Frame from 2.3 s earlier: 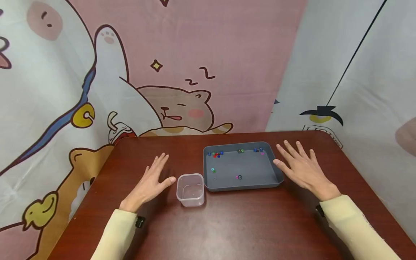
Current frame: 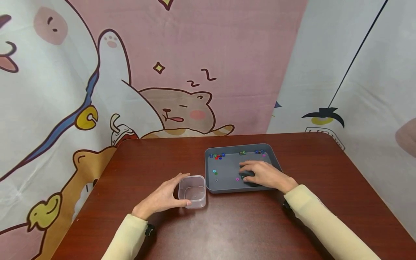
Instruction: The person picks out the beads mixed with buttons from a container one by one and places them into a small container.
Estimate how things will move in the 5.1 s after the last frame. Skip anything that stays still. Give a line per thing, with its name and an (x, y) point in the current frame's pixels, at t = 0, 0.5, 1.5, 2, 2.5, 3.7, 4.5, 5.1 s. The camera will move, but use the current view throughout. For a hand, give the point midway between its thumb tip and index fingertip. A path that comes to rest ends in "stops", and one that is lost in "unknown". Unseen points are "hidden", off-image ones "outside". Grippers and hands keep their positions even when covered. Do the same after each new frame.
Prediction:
dark green glass bead: (242, 177) (240, 179) (230, 173) (214, 174) (197, 185) (195, 188) stops
right hand: (246, 177) (245, 180) (235, 175) (219, 176) (203, 187) (216, 174) (231, 148) (227, 154)

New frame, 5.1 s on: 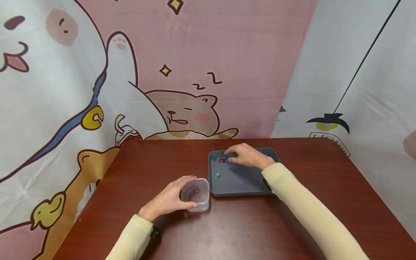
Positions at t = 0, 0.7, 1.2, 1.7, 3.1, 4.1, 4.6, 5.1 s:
blue glass bead: (227, 158) (227, 158) (228, 161) (227, 156) (201, 193) stops
right hand: (231, 158) (231, 160) (232, 163) (231, 157) (206, 196) (203, 199) (222, 178) (262, 156)

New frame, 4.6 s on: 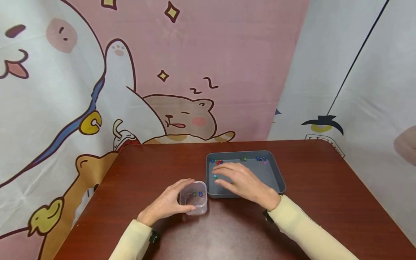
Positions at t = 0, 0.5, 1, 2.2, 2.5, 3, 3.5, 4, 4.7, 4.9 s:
blue glass bead: (257, 159) hidden hidden (256, 161) (255, 162) (253, 160) (240, 161) (217, 175) (197, 197) (196, 199)
right hand: (219, 179) (258, 157) (260, 157) (258, 163) (259, 164) (257, 161) (244, 165) (221, 179) (201, 200) (201, 202)

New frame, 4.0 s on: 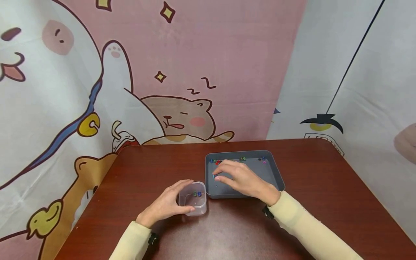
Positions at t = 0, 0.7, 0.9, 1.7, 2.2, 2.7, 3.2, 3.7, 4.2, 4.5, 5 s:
blue glass bead: (214, 176) (195, 198) (194, 200) (191, 196) stops
blue glass bead: (263, 159) (263, 159) (263, 159) (263, 159) (263, 159) (263, 159) (263, 159) (266, 162) (269, 166) (268, 165) (264, 162)
right hand: (219, 179) (200, 201) (199, 202) (220, 178) (265, 160) (269, 160) (269, 160) (270, 164) (274, 168) (275, 166) (270, 163)

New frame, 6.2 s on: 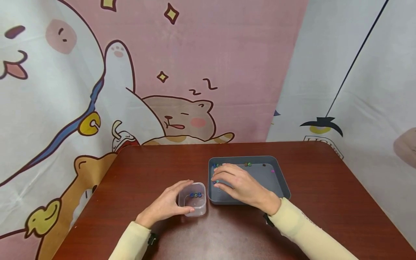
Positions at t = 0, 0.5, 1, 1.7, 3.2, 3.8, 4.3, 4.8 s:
blue glass bead: (213, 183) (196, 197) (196, 199) stops
right hand: (217, 185) (202, 199) (202, 201) (216, 186) (253, 171) stops

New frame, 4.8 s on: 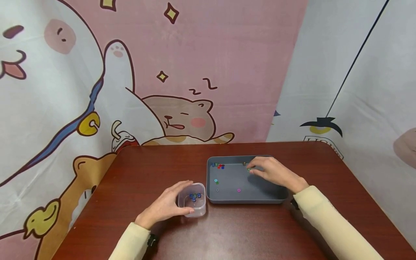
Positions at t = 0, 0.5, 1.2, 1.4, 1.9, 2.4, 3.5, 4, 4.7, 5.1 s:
light green glass bead: (248, 170) (238, 175) (216, 184) (210, 187) (200, 195) (198, 199) (202, 197) stops
right hand: (253, 172) (243, 177) (221, 187) (214, 190) (205, 197) (203, 201) (205, 198) (237, 176) (247, 167) (249, 162)

